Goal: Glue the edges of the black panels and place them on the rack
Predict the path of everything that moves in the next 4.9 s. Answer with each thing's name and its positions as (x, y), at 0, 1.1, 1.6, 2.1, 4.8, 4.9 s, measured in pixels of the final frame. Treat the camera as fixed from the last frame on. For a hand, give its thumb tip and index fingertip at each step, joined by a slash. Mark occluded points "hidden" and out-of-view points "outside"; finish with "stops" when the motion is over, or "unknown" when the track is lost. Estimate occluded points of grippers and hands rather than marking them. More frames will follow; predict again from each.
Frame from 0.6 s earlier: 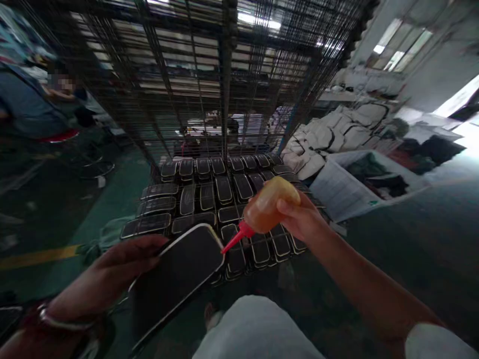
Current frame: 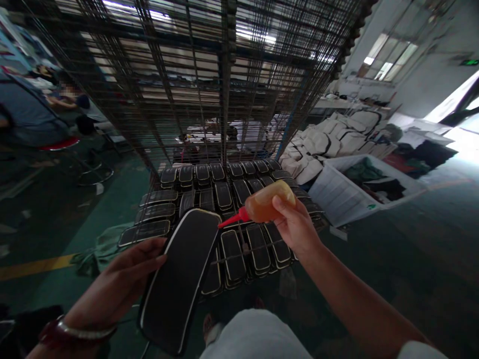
glue squeeze bottle with red nozzle: (265, 203) (236, 251) (247, 228) (235, 254) (264, 198) (265, 200)
black panel with white edging: (180, 277) (172, 257) (176, 249) (175, 246) (183, 275) (182, 274)
left hand: (172, 261)/(171, 242) (159, 246)/(161, 234) (158, 254)/(161, 239) (157, 256)/(154, 242) (171, 271)/(179, 260) (170, 269)/(179, 258)
right hand: (273, 198)/(274, 194) (245, 252)/(244, 225) (254, 231)/(260, 209) (242, 258)/(247, 227) (271, 196)/(268, 181) (272, 197)/(269, 183)

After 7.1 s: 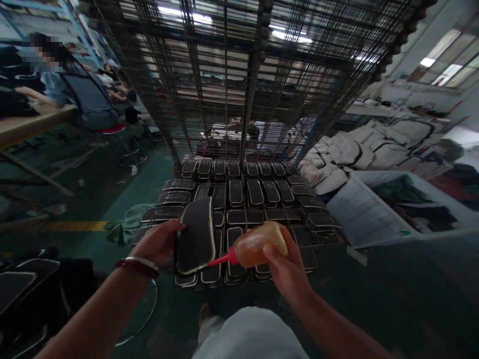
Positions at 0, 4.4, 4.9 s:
glue squeeze bottle with red nozzle: (256, 245) (263, 237) (273, 241)
black panel with white edging: (197, 235) (218, 192) (218, 192)
black panel with white edging: (11, 293) (11, 293) (3, 313)
right hand: (263, 246)/(265, 230) (265, 230)/(267, 231) (277, 233)/(276, 234)

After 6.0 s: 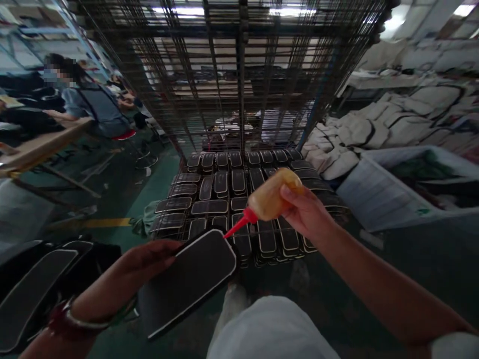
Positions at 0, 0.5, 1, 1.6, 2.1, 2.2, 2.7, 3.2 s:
glue squeeze bottle with red nozzle: (271, 197) (266, 189) (252, 186) (239, 183) (225, 197) (220, 202) (202, 222) (207, 216)
black panel with white edging: (188, 281) (191, 275) (167, 260) (168, 243) (170, 242) (170, 240) (176, 234) (175, 221)
left hand: (180, 261)/(184, 250) (188, 246)/(195, 245) (159, 230)/(166, 226) (150, 221)/(157, 214) (156, 220)/(162, 212) (159, 220)/(162, 211) (158, 217)/(161, 208) (151, 213)/(151, 206)
right hand: (282, 188)/(277, 184) (273, 183)/(270, 173) unknown

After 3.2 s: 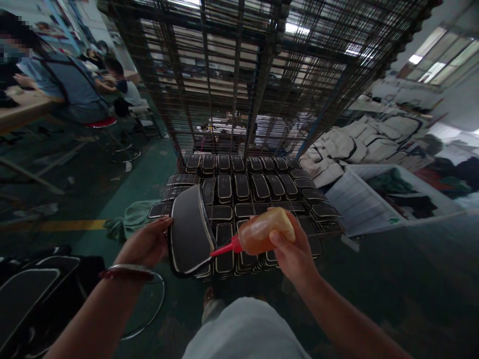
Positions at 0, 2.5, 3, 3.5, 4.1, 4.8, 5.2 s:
glue squeeze bottle with red nozzle: (262, 232) (250, 244) (297, 193) (295, 190) (295, 196) (291, 209) (283, 223)
black panel with white edging: (191, 230) (221, 235) (212, 242) (211, 249) (211, 245) (213, 246) (217, 245)
left hand: (174, 224)/(177, 216) (215, 234)/(218, 218) (198, 252)/(207, 219) (199, 249)/(208, 229) (201, 244)/(211, 229) (206, 243)/(213, 231) (212, 244)/(215, 231)
right hand: (271, 232)/(272, 214) (257, 229)/(248, 227) (308, 188)/(302, 178) (303, 191)/(298, 171) (304, 191)/(302, 187) (300, 205)/(299, 200) (292, 219)/(293, 211)

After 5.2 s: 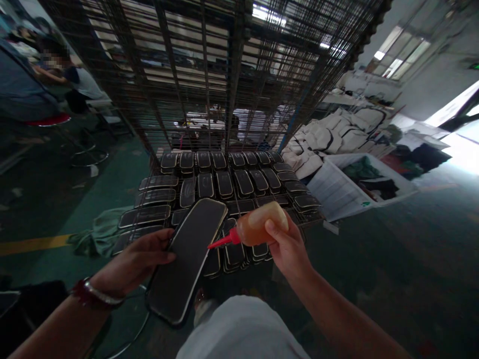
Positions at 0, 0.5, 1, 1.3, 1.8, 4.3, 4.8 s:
glue squeeze bottle with red nozzle: (258, 225) (249, 245) (250, 246) (237, 236) (243, 224) (259, 241) hidden
black panel with white edging: (188, 258) (189, 255) (183, 246) (189, 241) (212, 248) hidden (186, 193)
left hand: (181, 258)/(186, 242) (188, 252)/(188, 236) (180, 244)/(176, 234) (184, 245)/(181, 234) (208, 253)/(207, 237) unknown
right hand: (266, 221)/(269, 211) (258, 244)/(260, 225) (257, 245)/(259, 226) (246, 224)/(239, 226) (245, 220)/(247, 207) (258, 236)/(266, 241) unknown

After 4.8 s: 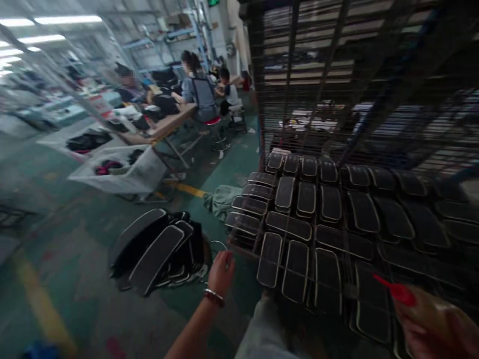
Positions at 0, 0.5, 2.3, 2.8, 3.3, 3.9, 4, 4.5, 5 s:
glue squeeze bottle with red nozzle: hidden hidden hidden (417, 319) (327, 270) (325, 248) (342, 242) (459, 265) outside
black panel with white edging: (156, 257) (154, 259) (159, 263) (158, 263) (151, 265) (204, 271) (221, 277) (272, 308) (276, 314)
left hand: (233, 260)/(235, 256) (146, 259)/(149, 255) (160, 251)/(156, 253) (151, 256)/(146, 256) (137, 260)/(141, 263) (196, 262)/(204, 252) (212, 263)/(220, 251) (259, 272)/(268, 256) (265, 274)/(273, 261)

